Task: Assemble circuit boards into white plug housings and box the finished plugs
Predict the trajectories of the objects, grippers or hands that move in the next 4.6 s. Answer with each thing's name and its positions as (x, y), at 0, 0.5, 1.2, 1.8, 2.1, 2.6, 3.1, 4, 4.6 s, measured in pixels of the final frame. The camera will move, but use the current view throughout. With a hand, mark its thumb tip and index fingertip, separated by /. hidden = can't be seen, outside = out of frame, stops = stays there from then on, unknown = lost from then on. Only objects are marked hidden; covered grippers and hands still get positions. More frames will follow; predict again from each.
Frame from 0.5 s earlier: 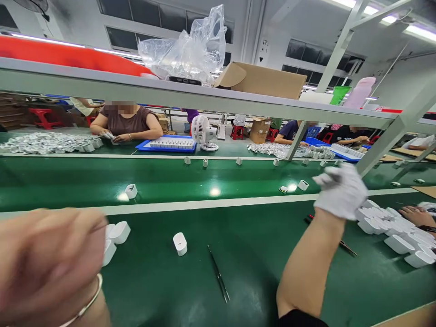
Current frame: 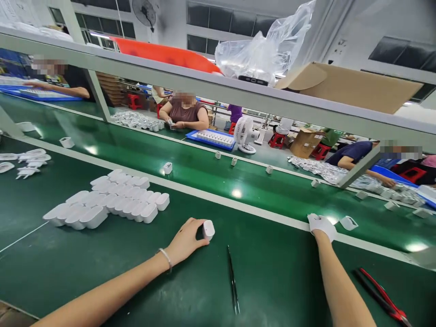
white plug housing: (208, 230) (218, 248) (218, 255) (218, 255) (217, 257) (217, 256) (217, 262) (218, 257) (220, 258)
small green circuit board: (278, 240) (228, 252) (226, 254) (226, 255) (225, 257) (225, 254) (225, 264) (219, 255) (221, 258)
black tweezers: (233, 280) (233, 280) (233, 280) (233, 280) (233, 280) (233, 280) (239, 272) (246, 261) (251, 253)
left hand: (206, 242)/(209, 223) (211, 258)/(225, 243) (211, 259)/(227, 246) (212, 260)/(227, 245) (210, 260)/(227, 245) (211, 259)/(226, 244) (212, 266)/(225, 252) (216, 268)/(227, 247) (217, 273)/(229, 249)
right hand: (306, 212)/(309, 215) (227, 264)/(233, 248) (233, 263)/(227, 248) (234, 265)/(226, 249) (232, 272)/(227, 253) (232, 264)/(226, 245) (235, 265)/(231, 245) (237, 264)/(237, 263) (242, 246)/(243, 247)

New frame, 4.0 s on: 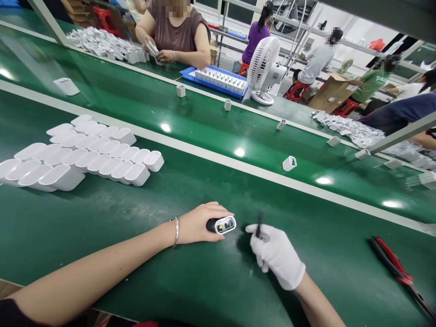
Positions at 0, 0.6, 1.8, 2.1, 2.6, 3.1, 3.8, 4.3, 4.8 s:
black tweezers: (259, 233) (266, 228) (261, 223) (261, 220) (263, 224) (264, 224) (264, 226) (263, 224) (257, 241)
left hand: (224, 240)/(237, 219) (224, 245)/(240, 221) (226, 240)/(241, 224) (225, 240)/(241, 224) (225, 242)/(240, 223) (225, 243)/(240, 223) (225, 242)/(240, 224) (226, 240)/(240, 223) (200, 201)/(210, 186)
right hand: (249, 237)/(247, 234) (257, 221)/(257, 219) (251, 220)/(248, 218) (252, 216)/(249, 216) (255, 219)/(252, 216) (255, 219)/(253, 216) (255, 219)/(252, 216) (254, 219)/(253, 216) (247, 232)/(252, 213)

